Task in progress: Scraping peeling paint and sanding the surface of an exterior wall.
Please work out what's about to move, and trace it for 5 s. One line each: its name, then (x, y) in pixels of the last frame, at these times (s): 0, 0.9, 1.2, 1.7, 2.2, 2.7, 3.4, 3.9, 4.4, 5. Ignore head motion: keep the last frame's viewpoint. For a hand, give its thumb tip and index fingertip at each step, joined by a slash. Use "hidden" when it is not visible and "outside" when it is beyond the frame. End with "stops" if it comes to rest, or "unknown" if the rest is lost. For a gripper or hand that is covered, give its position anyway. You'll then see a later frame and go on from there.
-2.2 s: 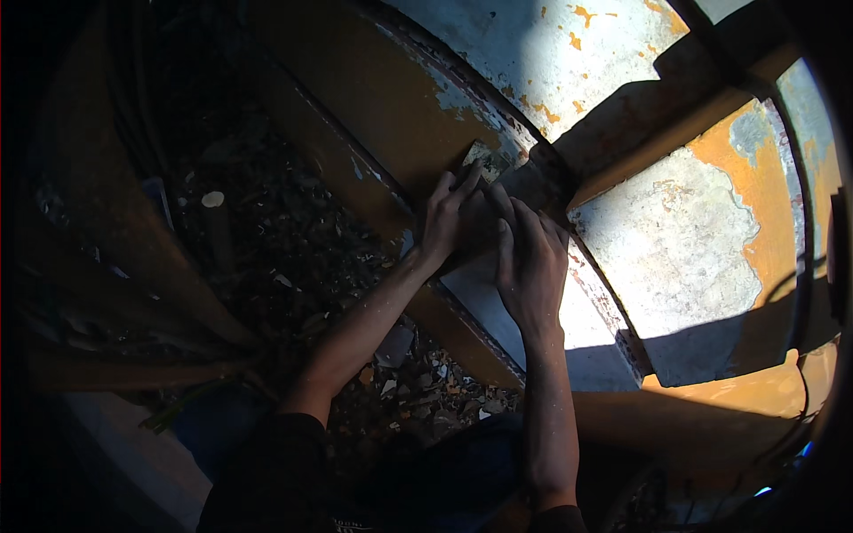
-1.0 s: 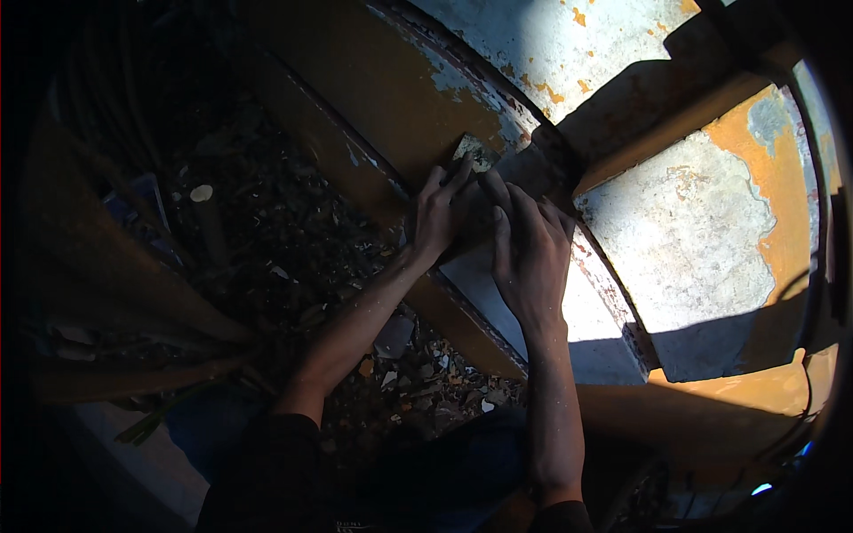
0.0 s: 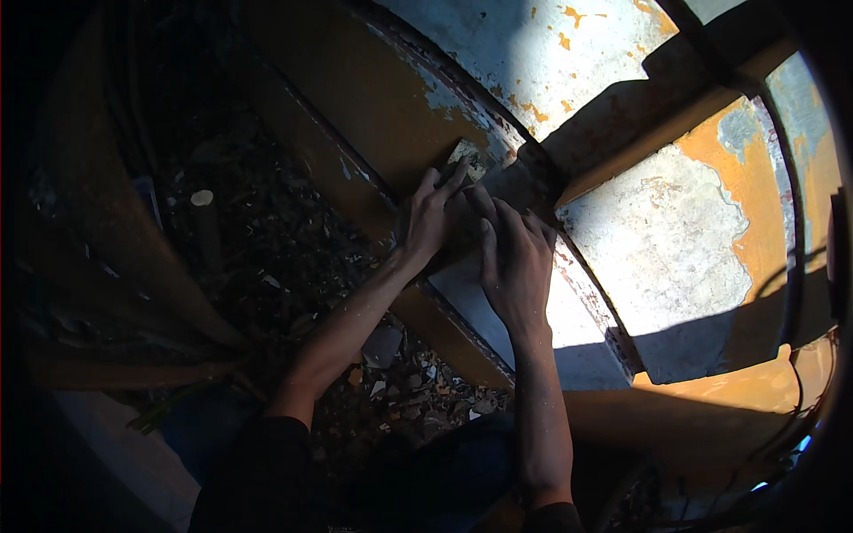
metal paint scraper with green handle: (457, 171) (445, 167) (439, 158) (405, 101) (439, 150) (439, 178) (488, 150) (433, 181) (418, 205) (420, 188)
left hand: (464, 193)/(468, 155) (457, 179)/(446, 156) (451, 165)/(437, 146) (424, 102)/(411, 100) (443, 148)/(468, 130) (421, 152)/(454, 148) (504, 249)/(503, 224) (512, 267)/(503, 230) (515, 275)/(499, 240) (508, 270)/(498, 234)
right hand: (491, 226)/(498, 199) (487, 226)/(493, 197) (489, 224)/(495, 198) (484, 228)/(486, 201) (486, 206)/(510, 169) (452, 243)/(468, 181) (502, 147)/(500, 135) (429, 190)/(432, 175) (422, 205)/(424, 199) (425, 191)/(430, 186)

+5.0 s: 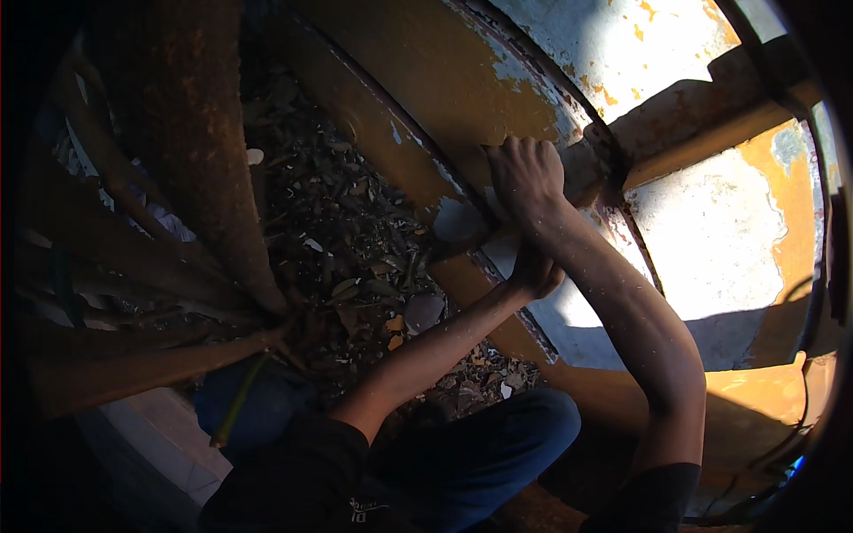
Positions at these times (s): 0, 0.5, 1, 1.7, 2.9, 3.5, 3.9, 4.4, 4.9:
metal paint scraper with green handle: (490, 163) (459, 161) (533, 134) (607, 146) (587, 121) (583, 108) (580, 117) (546, 130) (595, 97)
left hand: (568, 250)/(561, 216) (544, 239)/(540, 221) (578, 249)/(571, 206) (564, 238)/(558, 207) (555, 248)/(552, 221) (549, 249)/(553, 229) (554, 251)/(548, 223) (556, 235)/(551, 219) (571, 240)/(559, 211)
right hand: (496, 166)/(500, 162) (462, 168)/(463, 157) (540, 160)/(541, 123) (623, 157)/(605, 134) (593, 120)/(573, 115) (576, 120)/(558, 118) (582, 130)/(561, 129) (551, 140)/(531, 135) (600, 96)/(579, 92)

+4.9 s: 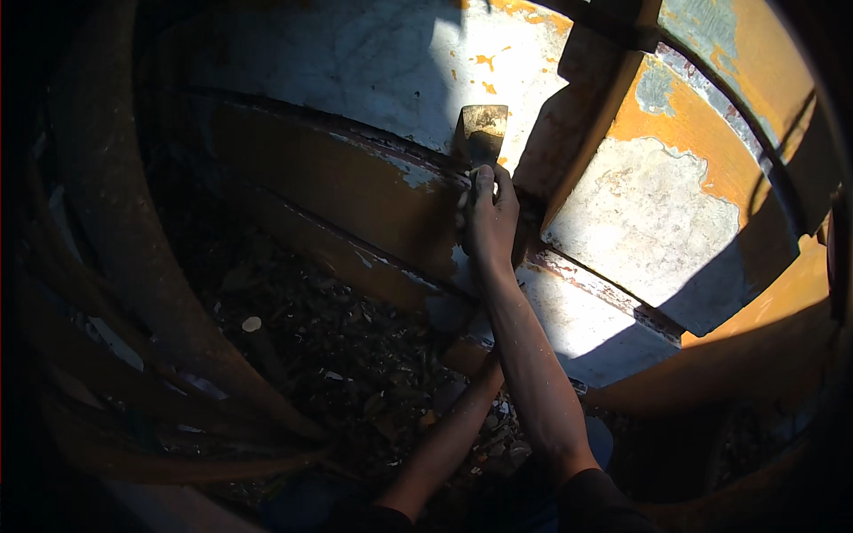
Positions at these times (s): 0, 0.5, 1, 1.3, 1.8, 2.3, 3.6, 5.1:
metal paint scraper with green handle: (482, 159) (492, 100) (487, 108) (488, 107) (493, 125) (490, 83) (481, 93) (485, 60)
right hand: (484, 156)/(469, 161) (496, 110)/(480, 116) (495, 116)/(481, 119) (495, 114)/(480, 119) (489, 121)/(476, 127) (496, 85)/(483, 87) (479, 103)/(476, 88) (479, 44)/(471, 53)

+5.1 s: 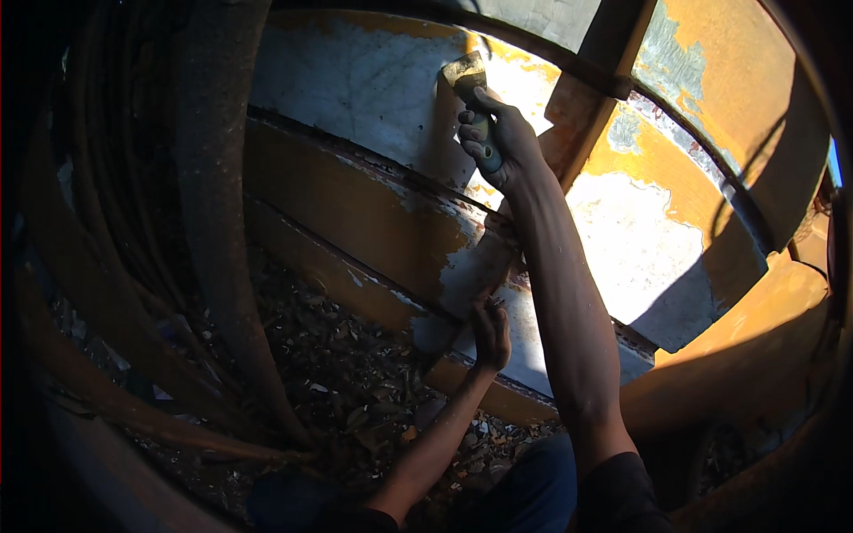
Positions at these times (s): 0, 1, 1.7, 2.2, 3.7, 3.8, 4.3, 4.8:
metal paint scraper with green handle: (476, 103) (475, 106) (513, 181) (424, 274) (456, 278) (449, 277) (473, 269) (470, 270)
piece of sandpaper: hidden hidden hidden hidden (394, 258) (396, 238) (421, 246) (388, 194)
left hand: (497, 308)/(487, 284) (431, 197)/(428, 182) (474, 197)/(455, 183) (410, 251)/(441, 258) (397, 262)/(383, 250) (395, 238)/(380, 218) (402, 222)/(396, 219) (379, 186)/(367, 188)
right hand: (472, 88)/(464, 96) (470, 88)/(461, 93) (512, 183)/(502, 165) (437, 290)/(446, 253) (449, 304)/(453, 284) (443, 300)/(447, 282) (461, 284)/(462, 274) (456, 290)/(451, 285)

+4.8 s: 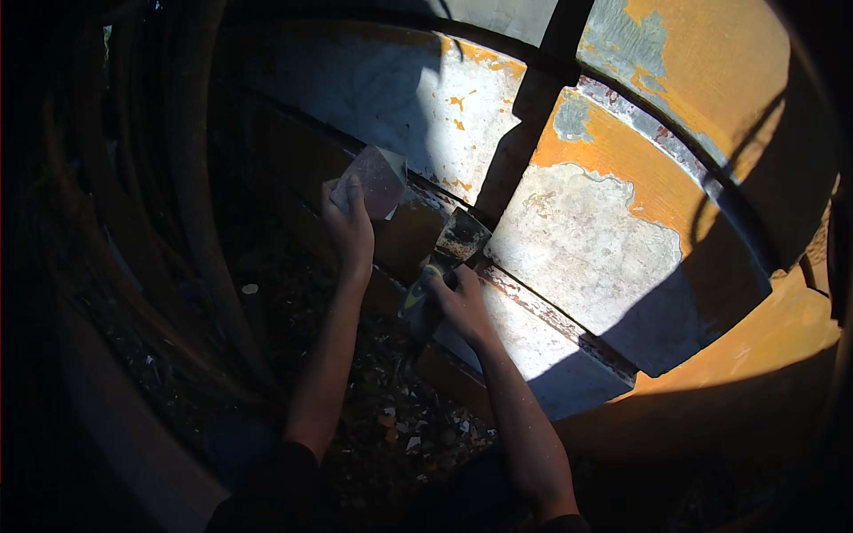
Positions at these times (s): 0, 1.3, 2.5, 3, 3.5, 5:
metal paint scraper with green handle: (444, 260) (428, 308) (427, 307) (424, 311) (444, 291) (440, 283)
piece of sandpaper: (372, 184) (475, 54) (484, 72) (427, 43) (477, 79) (459, 53)
left hand: (361, 177)/(357, 178) (504, 110)/(499, 71) (512, 106)/(499, 66) (460, 73)/(444, 42) (487, 107)/(479, 69) (491, 97)/(488, 58)
right hand: (426, 276)/(427, 272) (422, 328)/(435, 318) (421, 330)/(433, 316) (422, 332)/(435, 320) (437, 313)/(446, 301) (447, 308)/(450, 277)

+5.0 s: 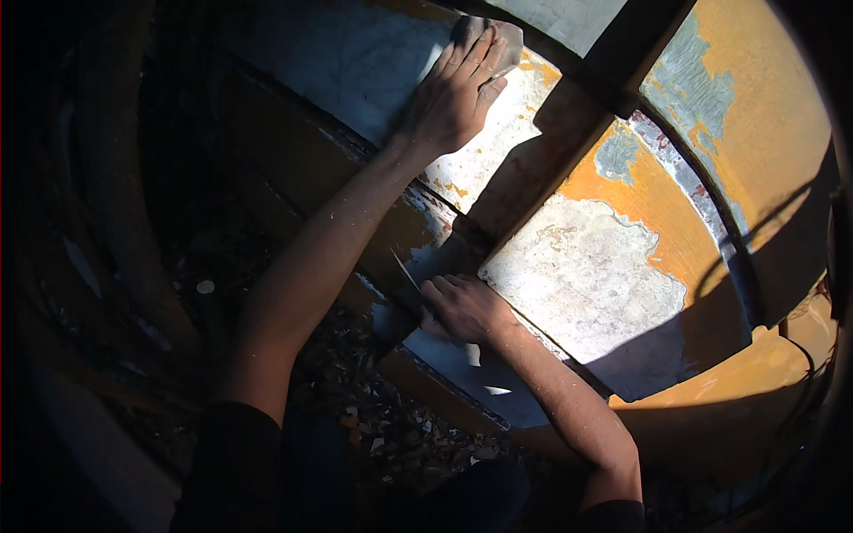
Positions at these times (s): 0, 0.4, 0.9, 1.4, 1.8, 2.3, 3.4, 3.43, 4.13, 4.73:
metal paint scraper with green handle: (421, 293) (424, 296) (436, 300) (629, 131) (660, 125) (661, 124) (629, 105) stops
piece of sandpaper: (489, 43) (510, 59) (538, 87) (509, 50) (546, 87) (563, 105) (526, 119) (518, 137) (477, 208) (485, 183)
left hand: (515, 100)/(521, 56) (528, 107)/(530, 67) (540, 131)/(551, 99) (520, 95)/(522, 57) (534, 119)/(552, 85) (545, 177)/(571, 127) (535, 175)/(561, 142) (526, 190)/(550, 162) (470, 237)/(471, 222) (485, 216)/(505, 194)
right hand: (428, 321)/(432, 287) (429, 322)/(433, 286) (435, 319)/(441, 288) (620, 124)/(630, 146) (656, 114)/(656, 154) (659, 116)/(659, 151) (633, 93)/(645, 145) (632, 92)/(646, 144) (620, 89)/(635, 135) (630, 91)/(635, 133)

